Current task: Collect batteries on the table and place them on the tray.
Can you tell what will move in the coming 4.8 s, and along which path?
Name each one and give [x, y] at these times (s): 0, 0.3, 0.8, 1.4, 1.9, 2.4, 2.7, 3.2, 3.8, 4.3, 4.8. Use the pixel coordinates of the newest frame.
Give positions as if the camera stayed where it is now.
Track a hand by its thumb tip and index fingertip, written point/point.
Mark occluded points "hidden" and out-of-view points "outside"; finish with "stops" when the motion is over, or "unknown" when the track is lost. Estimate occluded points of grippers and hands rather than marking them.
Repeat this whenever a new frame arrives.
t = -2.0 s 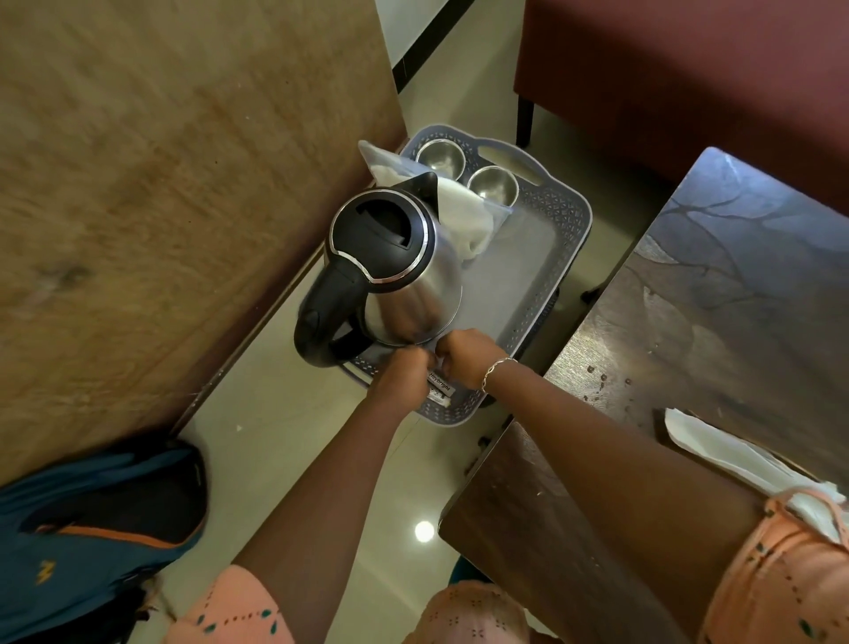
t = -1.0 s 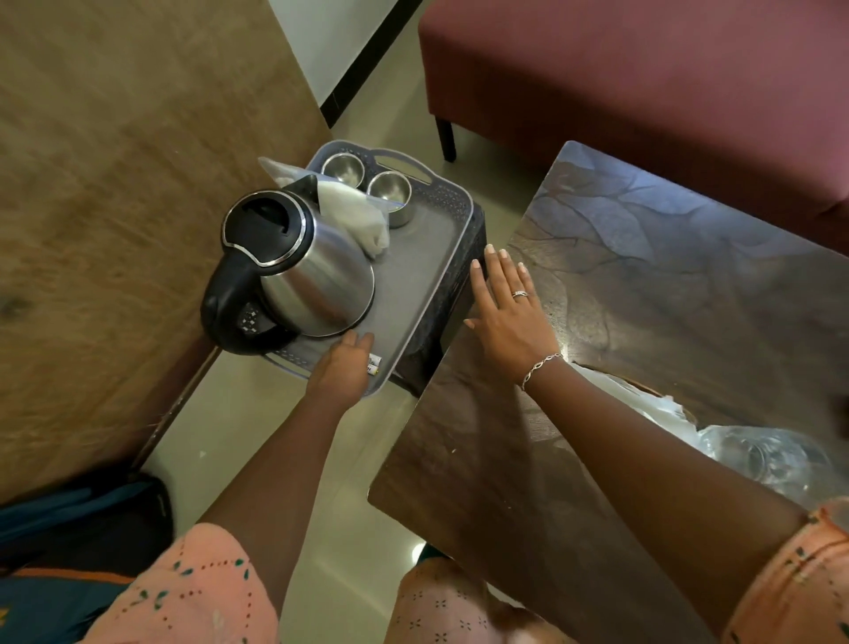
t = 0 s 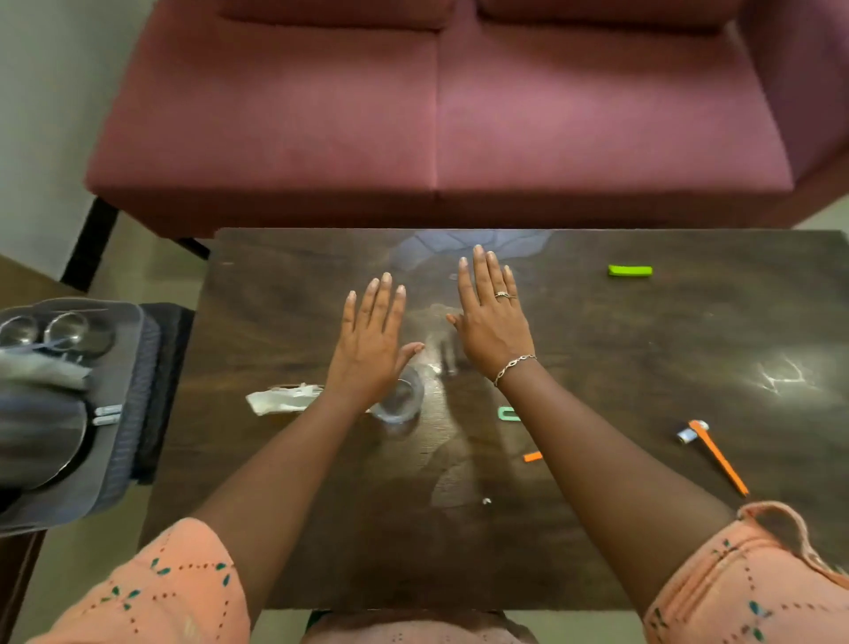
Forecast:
white AA battery: hidden hidden [636, 459] [624, 444] [615, 433] [408, 382] [273, 373] [93, 388] [107, 370] [116, 358] [116, 358]
white AA battery: [691, 432] [691, 432] [692, 435] [682, 432] [632, 387] [436, 334] [305, 323] [130, 339] [105, 339] [104, 346] [113, 379]
left hand: [428, 333]/[397, 300] [514, 356]/[502, 304] [602, 446]/[590, 456] [630, 451]/[609, 462] [608, 423]/[590, 428] [383, 373]/[386, 380] [244, 371]/[261, 373] [50, 398]/[74, 400] [100, 376]/[118, 388] [119, 394]/[126, 387] [114, 390]/[116, 371]
right hand: [458, 318]/[474, 268] [561, 329]/[584, 286] [710, 461]/[697, 449] [683, 428]/[685, 428] [637, 383]/[637, 389] [433, 340]/[437, 333] [314, 339]/[314, 327] [124, 341]/[128, 335] [95, 344]/[99, 335] [97, 348]/[95, 341] [105, 370]/[111, 366]

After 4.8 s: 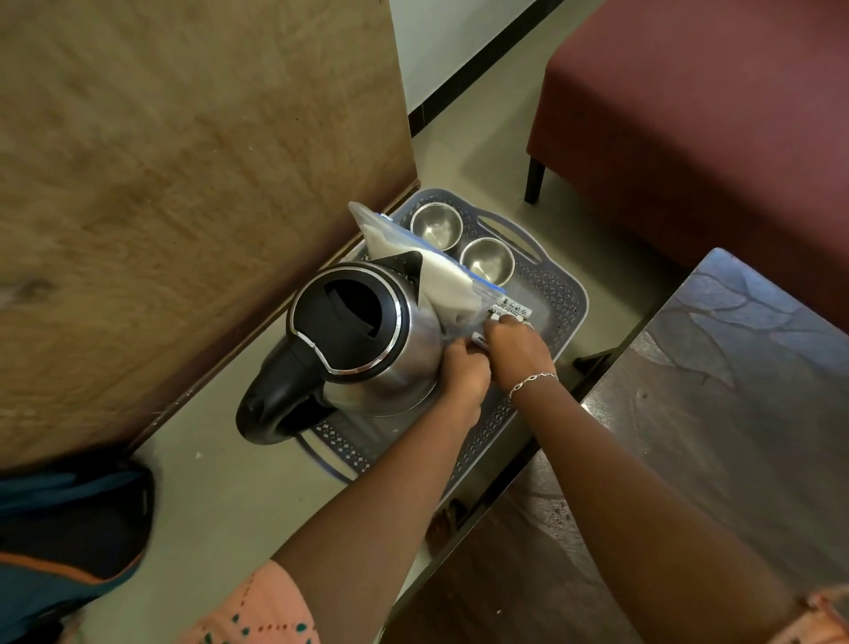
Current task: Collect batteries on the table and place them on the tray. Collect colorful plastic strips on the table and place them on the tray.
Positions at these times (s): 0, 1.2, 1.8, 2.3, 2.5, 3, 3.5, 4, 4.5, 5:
white AA battery: [480, 340] [496, 332] stops
long orange plastic clip: outside outside outside outside outside outside outside outside [529, 426] [498, 376]
long orange plastic clip: outside outside outside outside outside outside outside outside [801, 613] [655, 515]
left hand: [482, 361]/[495, 340] [575, 385]/[541, 331] outside outside outside outside outside outside [515, 444]/[510, 444] [484, 378]/[480, 373]
right hand: [496, 338]/[495, 330] [637, 349]/[646, 296] outside outside outside outside outside outside [722, 551]/[748, 566] [618, 491]/[632, 492]

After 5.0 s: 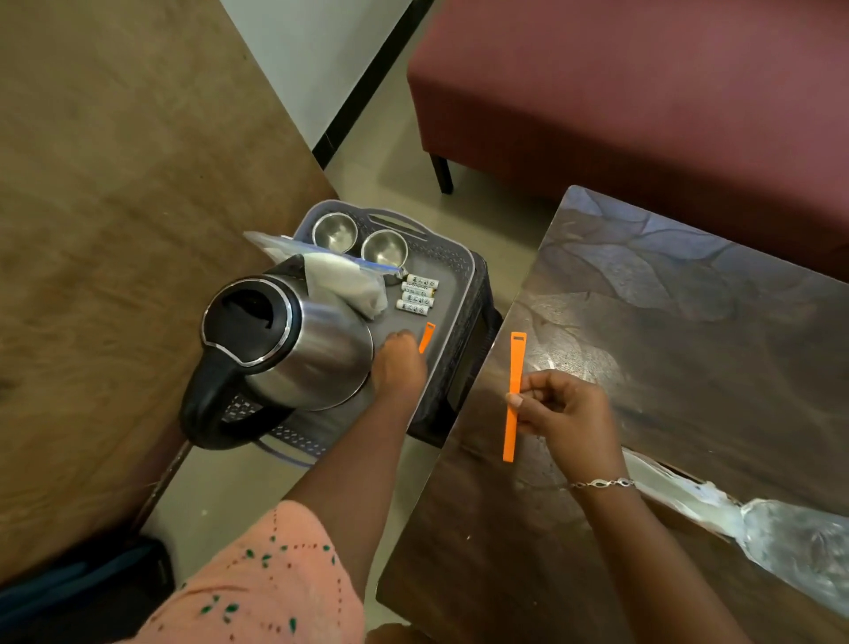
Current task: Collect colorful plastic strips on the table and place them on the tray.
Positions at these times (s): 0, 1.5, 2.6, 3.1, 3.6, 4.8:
long orange plastic clip: [513, 397] [425, 343] [428, 349] stops
left hand: [410, 348]/[408, 346] [408, 341]/[407, 342] [416, 341]/[413, 337] [639, 415]/[592, 367] outside outside
right hand: [506, 395]/[509, 391] [461, 413]/[463, 406] [519, 392]/[526, 372] [705, 456]/[742, 394] outside outside

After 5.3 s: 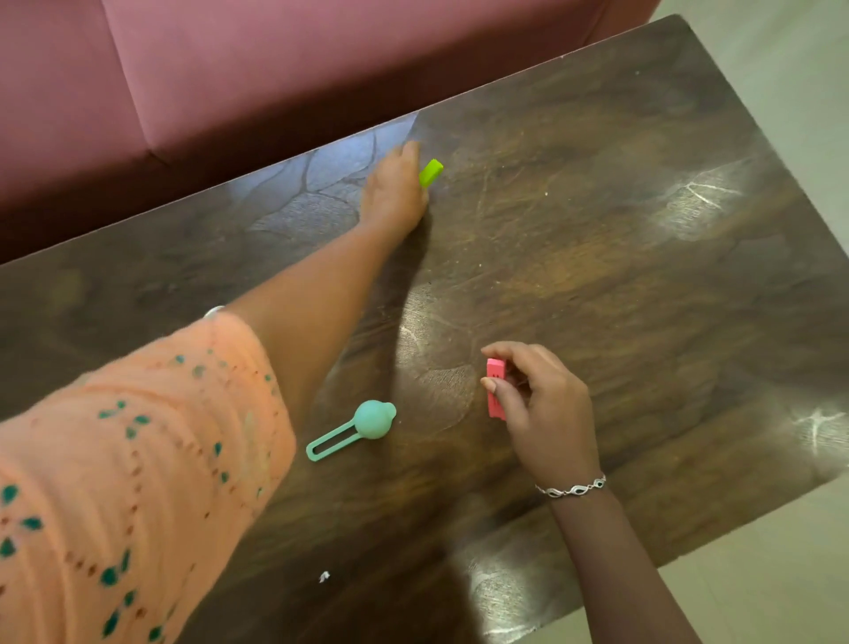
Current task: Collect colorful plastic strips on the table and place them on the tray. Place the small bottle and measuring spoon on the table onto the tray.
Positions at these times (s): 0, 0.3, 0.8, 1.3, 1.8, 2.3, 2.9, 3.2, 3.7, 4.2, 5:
lime green plastic clip: [427, 175] [344, 239] outside outside outside outside outside stops
pink plastic clip: [496, 388] [428, 374] outside outside outside outside outside outside outside hidden hidden
left hand: [414, 179]/[412, 152] [335, 255]/[329, 221] outside outside outside outside outside outside outside outside outside
right hand: [490, 377]/[483, 352] [413, 369]/[412, 349] outside outside outside outside outside outside outside outside outside

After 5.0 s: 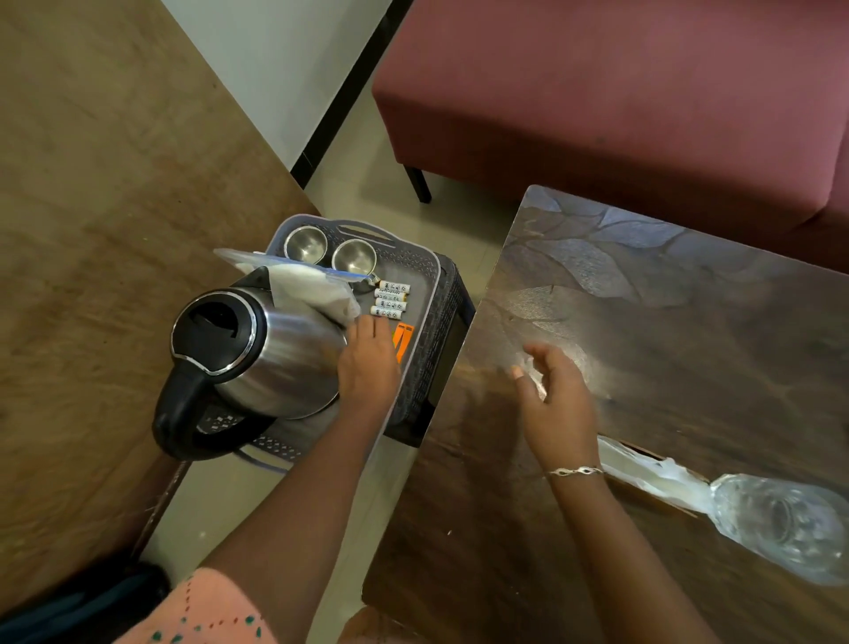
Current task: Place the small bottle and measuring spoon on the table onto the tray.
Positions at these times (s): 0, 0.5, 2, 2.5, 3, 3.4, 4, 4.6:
mint green measuring spoon: hidden outside outside outside outside [825, 561] [345, 417] [345, 410]
small white bottle with pink cap: hidden outside outside outside outside outside [481, 371] [374, 393]
left hand: [384, 352]/[382, 331] [624, 408]/[615, 344] outside outside outside [787, 570]/[745, 548] [355, 467]/[334, 452] [340, 432]/[331, 423]
right hand: [516, 363]/[521, 343] [745, 437]/[793, 378] outside outside outside outside [476, 385]/[481, 352] [379, 406]/[368, 377]

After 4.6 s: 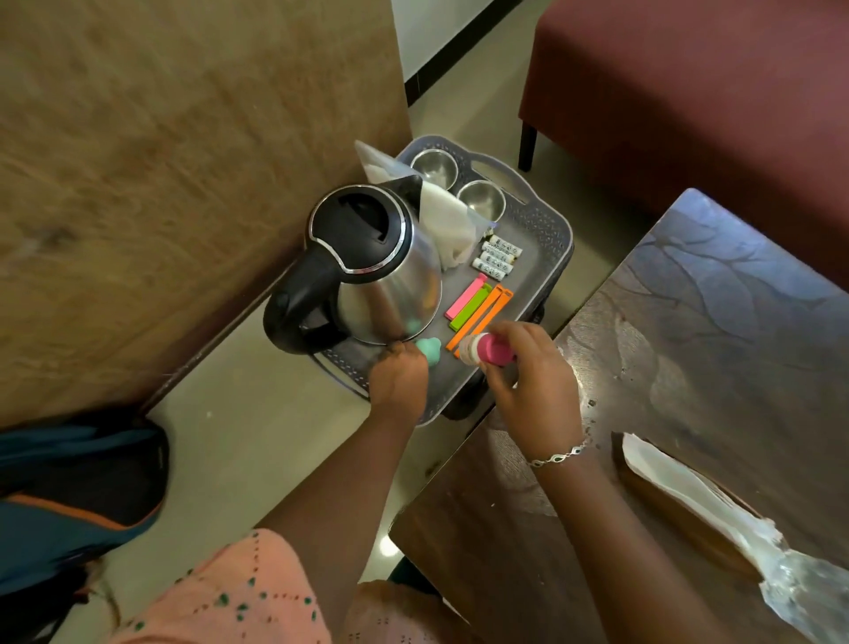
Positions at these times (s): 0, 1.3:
small white bottle with pink cap: [487, 349] [416, 390]
left hand: [410, 372]/[401, 360] [378, 411]/[376, 373]
right hand: [488, 364]/[488, 330] [435, 422]/[424, 384]

